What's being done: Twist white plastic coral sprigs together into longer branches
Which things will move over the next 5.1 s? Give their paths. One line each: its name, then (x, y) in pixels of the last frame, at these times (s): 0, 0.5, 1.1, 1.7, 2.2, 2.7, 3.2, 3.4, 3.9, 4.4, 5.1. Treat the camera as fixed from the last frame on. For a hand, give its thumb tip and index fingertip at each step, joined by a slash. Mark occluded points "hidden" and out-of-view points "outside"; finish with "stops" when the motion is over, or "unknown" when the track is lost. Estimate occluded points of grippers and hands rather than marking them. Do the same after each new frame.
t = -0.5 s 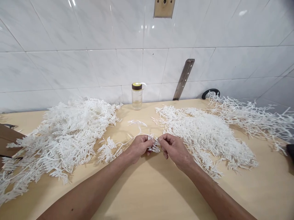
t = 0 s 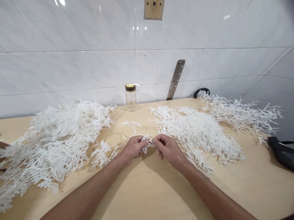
right hand: (154, 140)/(155, 146) (156, 139)/(155, 144) (154, 142)/(152, 145) (154, 142)/(153, 145) (154, 142)/(153, 146) (156, 141)/(155, 145) (178, 131)/(177, 130) (160, 137)/(158, 137) (154, 142)/(152, 144) (169, 134)/(168, 137) (152, 142)/(150, 144)

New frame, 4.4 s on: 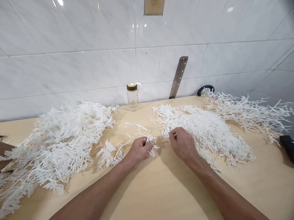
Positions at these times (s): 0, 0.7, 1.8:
right hand: (173, 134)/(172, 137) (155, 143)/(154, 144) (155, 143)/(154, 147)

